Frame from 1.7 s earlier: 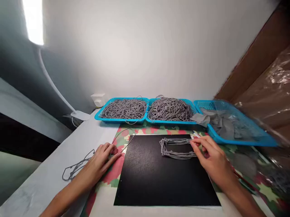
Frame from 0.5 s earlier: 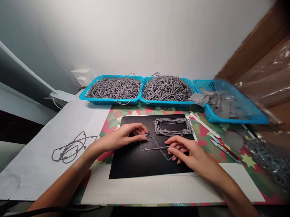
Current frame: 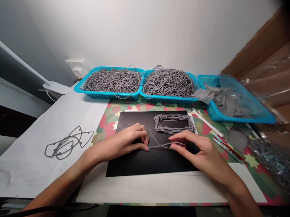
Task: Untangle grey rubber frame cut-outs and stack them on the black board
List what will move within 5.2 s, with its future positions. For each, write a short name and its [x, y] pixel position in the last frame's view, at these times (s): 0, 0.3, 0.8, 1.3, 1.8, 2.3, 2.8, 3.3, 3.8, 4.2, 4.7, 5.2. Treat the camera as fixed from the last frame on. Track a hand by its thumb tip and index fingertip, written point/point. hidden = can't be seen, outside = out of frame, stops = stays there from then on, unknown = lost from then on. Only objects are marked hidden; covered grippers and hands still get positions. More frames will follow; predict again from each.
single grey rubber frame: [162, 142] [158, 157] [157, 159] [165, 150] [176, 122] hidden hidden hidden hidden hidden hidden hidden
grey fabric strip: [202, 95] [202, 95] [202, 95] [202, 95] [202, 95] [202, 95] [202, 95] [200, 94] [219, 94] [228, 108] hidden hidden
left hand: [150, 146]/[147, 148] [140, 167]/[139, 163] [137, 127]/[138, 134] [148, 139]/[144, 141] [168, 114]/[163, 118] [163, 118]/[151, 119] [155, 121]/[149, 127] [156, 119]/[154, 124] [162, 119]/[155, 123] [156, 121]/[156, 120] [155, 115]/[152, 119] [154, 123]/[157, 120]
right hand: [172, 145]/[169, 142] [175, 179]/[168, 173] [174, 155]/[175, 159] [191, 140]/[188, 134] [192, 114]/[192, 120] [188, 113]/[187, 114] [226, 86]/[219, 90] [201, 94]/[205, 97] [227, 73]/[242, 80] [197, 87]/[209, 90] [163, 121]/[170, 125] [156, 124]/[158, 126]

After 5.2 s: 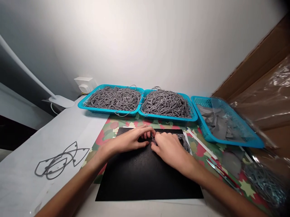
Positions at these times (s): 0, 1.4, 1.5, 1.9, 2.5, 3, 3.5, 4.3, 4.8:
stack of grey rubber frames: [170, 142] [175, 145] [177, 144] [185, 140] [191, 139] [181, 143] [178, 145] [166, 128] [160, 116]
grey fabric strip: hidden [177, 137] [179, 138] [193, 132] [202, 125] [197, 127] [193, 125] [182, 126] [162, 136]
left hand: [150, 143]/[153, 139] [164, 142]/[168, 139] [166, 140]/[168, 138] [175, 136]/[179, 135] [188, 132]/[185, 128] [187, 133]/[180, 128] [188, 133]/[180, 128] [177, 108]/[171, 107] [164, 104]/[164, 102]
right hand: [153, 142]/[154, 144] [164, 150]/[178, 143] [166, 150]/[179, 142] [188, 141]/[194, 138] [191, 134]/[195, 133] [187, 135]/[195, 135] [186, 135]/[190, 133] [168, 120]/[174, 125] [153, 116]/[148, 109]

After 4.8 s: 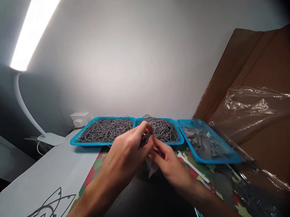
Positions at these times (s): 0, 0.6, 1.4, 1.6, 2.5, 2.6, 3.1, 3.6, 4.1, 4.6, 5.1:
stack of grey rubber frames: [147, 148] [147, 147] [162, 156] [162, 155] [155, 153] [155, 155] [155, 151] [163, 148] [161, 149] [159, 149] [157, 155]
grey fabric strip: [152, 166] [156, 158] [164, 144] [165, 148] [158, 140] [157, 139] [151, 142] [156, 134] [156, 132] [157, 133] [161, 138]
left hand: [150, 137]/[150, 135] [148, 139]/[151, 139] [157, 143]/[165, 141] [159, 141]/[163, 138] [154, 143]/[155, 149] [152, 142]/[153, 146] [148, 137]/[150, 141] [163, 143]/[160, 132] [160, 131]/[159, 134] [161, 132]/[158, 135] [162, 133]/[158, 135]
right hand: [142, 149]/[138, 141] [159, 136]/[158, 139] [166, 132]/[164, 123] [164, 132]/[163, 126] [159, 134]/[158, 131] [159, 134]/[160, 131] [158, 132]/[159, 132] [162, 130]/[162, 129] [160, 132]/[159, 130] [159, 133]/[160, 131] [158, 142]/[159, 134]

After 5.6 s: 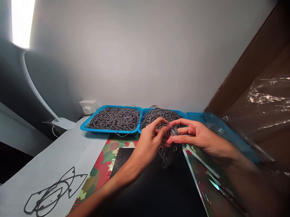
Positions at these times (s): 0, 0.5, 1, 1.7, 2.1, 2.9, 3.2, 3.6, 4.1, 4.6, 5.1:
stack of grey rubber frames: [168, 147] [169, 141] [171, 142] [173, 143] [170, 140] [162, 147] [162, 145] [163, 142] [156, 143] [162, 142] [164, 138]
grey fabric strip: [171, 131] [173, 129] [176, 127] [177, 126] [182, 136] [178, 142] [179, 134] [174, 126] [165, 125] [169, 118] [170, 115]
left hand: [172, 125]/[170, 127] [176, 122]/[170, 126] [177, 121]/[170, 124] [175, 121]/[169, 124] [174, 123]/[168, 127] [166, 126]/[164, 129] [166, 124]/[165, 129] [159, 120]/[160, 124] [160, 115]/[160, 121] [164, 110]/[172, 116] [164, 115]/[158, 102]

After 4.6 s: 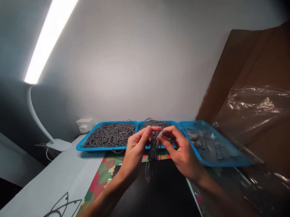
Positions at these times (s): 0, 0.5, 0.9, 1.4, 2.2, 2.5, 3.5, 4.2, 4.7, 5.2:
stack of grey rubber frames: [153, 156] [154, 152] [155, 158] [154, 162] [154, 162] [153, 161] [151, 156] [156, 154] [163, 155] [163, 158]
grey fabric strip: [158, 133] [159, 129] [156, 131] [158, 136] [156, 138] [156, 138] [155, 138] [160, 140] [164, 141] [161, 139]
left hand: [152, 126]/[160, 130] [152, 130]/[148, 118] [158, 134]/[151, 136] [166, 144]/[159, 137] [161, 141]/[159, 139] [158, 139]/[154, 142] [154, 135]/[150, 139] [159, 141]/[155, 144] [158, 143]/[161, 149] [157, 141]/[154, 145]
right hand: [158, 137]/[160, 139] [160, 136]/[160, 131] [163, 135]/[159, 135] [160, 136]/[158, 134] [160, 138]/[158, 135] [159, 139]/[159, 141] [158, 141]/[158, 141] [158, 137]/[162, 133] [164, 137]/[165, 138] [161, 139]/[163, 140]

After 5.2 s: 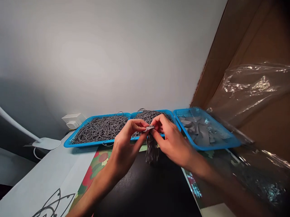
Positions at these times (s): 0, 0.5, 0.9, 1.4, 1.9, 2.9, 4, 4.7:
stack of grey rubber frames: [152, 148] [145, 148] [154, 149] [152, 146] [152, 152] [147, 139] [154, 146] [149, 150]
left hand: [145, 131]/[142, 135] [143, 130]/[138, 134] [146, 135]/[145, 140] [145, 134]/[149, 135] [146, 136]/[147, 145] [141, 125]/[134, 129] [144, 123]/[145, 124] [152, 135]/[146, 142]
right hand: [150, 128]/[151, 130] [148, 124]/[148, 132] [149, 124]/[152, 132] [149, 124]/[150, 132] [153, 133]/[154, 134] [152, 129]/[151, 126] [153, 127]/[153, 129] [157, 123]/[160, 127]

